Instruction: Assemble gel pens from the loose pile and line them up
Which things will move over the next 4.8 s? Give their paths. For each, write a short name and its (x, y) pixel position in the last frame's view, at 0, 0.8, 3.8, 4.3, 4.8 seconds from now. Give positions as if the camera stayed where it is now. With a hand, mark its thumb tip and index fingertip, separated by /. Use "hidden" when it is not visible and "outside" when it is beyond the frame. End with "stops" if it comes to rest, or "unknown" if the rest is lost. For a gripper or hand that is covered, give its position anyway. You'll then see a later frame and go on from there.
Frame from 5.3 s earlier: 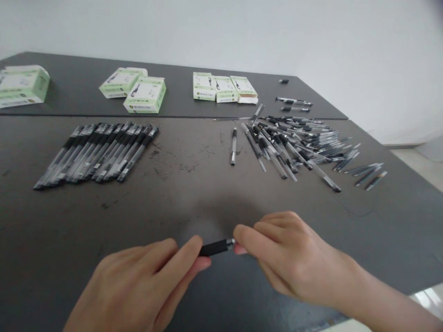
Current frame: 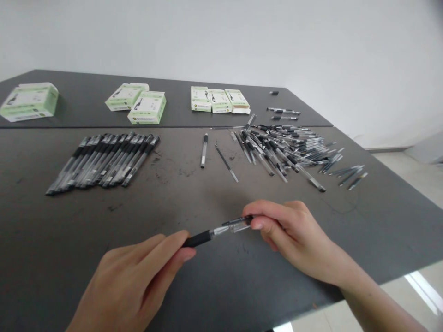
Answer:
black gel pen: (186, 243) (198, 255) (140, 163) (138, 164) (143, 160)
clear pen cap with black clip: (239, 224) (241, 246) hidden hidden hidden
left hand: (186, 259)/(188, 242) (196, 268)/(202, 251) unknown
right hand: (249, 220)/(241, 224) (314, 243)/(240, 193) (153, 144)/(158, 148) (150, 144)/(154, 148) (185, 137)/(197, 145)

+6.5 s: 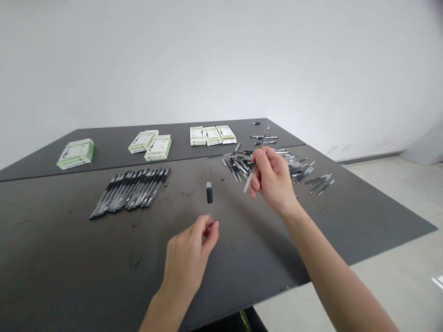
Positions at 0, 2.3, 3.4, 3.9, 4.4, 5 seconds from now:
clear pen barrel with black grip: (210, 210) (227, 219) (228, 220) (229, 221) (226, 221) (223, 221)
black ink refill: (257, 160) (315, 169) (309, 182) (305, 182) (284, 176) (232, 215)
left hand: (213, 226)/(211, 229) (224, 228)/(222, 221) (223, 228)/(225, 221) (224, 230)/(225, 223) (221, 227)/(222, 224) (212, 232)/(218, 229)
right hand: (254, 149)/(253, 162) (306, 173)/(291, 178) (346, 175)/(313, 176) (307, 172)/(316, 180) (249, 192)/(252, 196) (253, 188)/(245, 190)

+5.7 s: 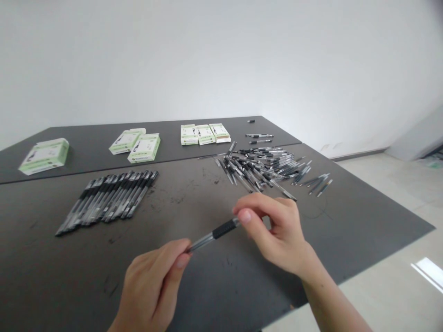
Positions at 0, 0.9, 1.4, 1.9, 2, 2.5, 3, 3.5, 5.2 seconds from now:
clear pen barrel with black grip: (202, 241) (200, 240) (195, 242) (198, 240) (198, 239) (199, 240) (201, 242) (197, 238) (190, 235)
black ink refill: (210, 237) (207, 236) (199, 239) (202, 238) (202, 237) (202, 238) (204, 240) (200, 235) (194, 233)
left hand: (181, 259)/(190, 249) (180, 258)/(188, 247) (174, 260)/(182, 250) (178, 255)/(188, 252) (179, 256)/(188, 251) (179, 253)/(190, 252) (180, 255)/(192, 257) (177, 253)/(188, 255) (169, 252)/(176, 241)
right hand: (239, 213)/(234, 219) (243, 217)/(236, 217) (235, 162)/(231, 164) (227, 163)/(226, 166) (228, 163)/(227, 166) (222, 163)/(220, 165) (214, 168)/(209, 164) (211, 166)/(212, 167) (245, 225)/(243, 223)

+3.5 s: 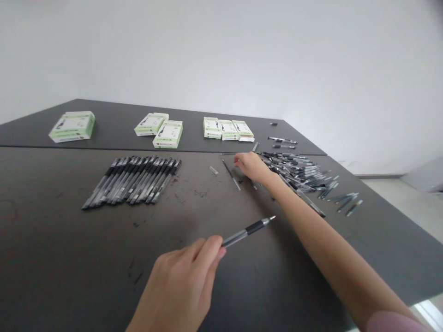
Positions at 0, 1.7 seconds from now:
clear pen barrel with black grip: (234, 238) (220, 233)
black ink refill: (237, 236) (224, 231)
left hand: (216, 250)/(222, 254) (202, 247)/(206, 236)
right hand: (236, 164)/(236, 164) (273, 232)/(269, 229)

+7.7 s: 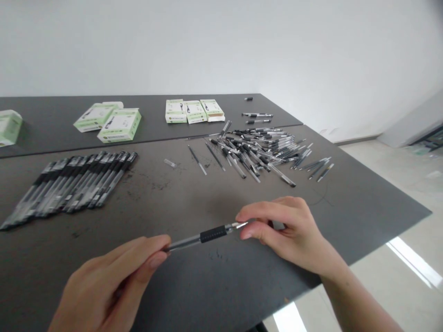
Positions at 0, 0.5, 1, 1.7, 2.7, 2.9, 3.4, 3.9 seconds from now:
clear pen barrel with black grip: (184, 243) (185, 243) (186, 244) (182, 234) (188, 233) stops
black ink refill: (190, 242) (191, 242) (192, 242) (186, 232) (192, 231) stops
silver pen tip cone: (242, 224) (233, 228) (237, 228) (229, 212) stops
right hand: (243, 232)/(240, 228) (235, 229)/(240, 242) (238, 232)/(235, 230) (276, 175)/(263, 178) (238, 158)/(238, 157) (235, 160)/(235, 156) (232, 162)/(232, 158) (234, 156)/(227, 154)

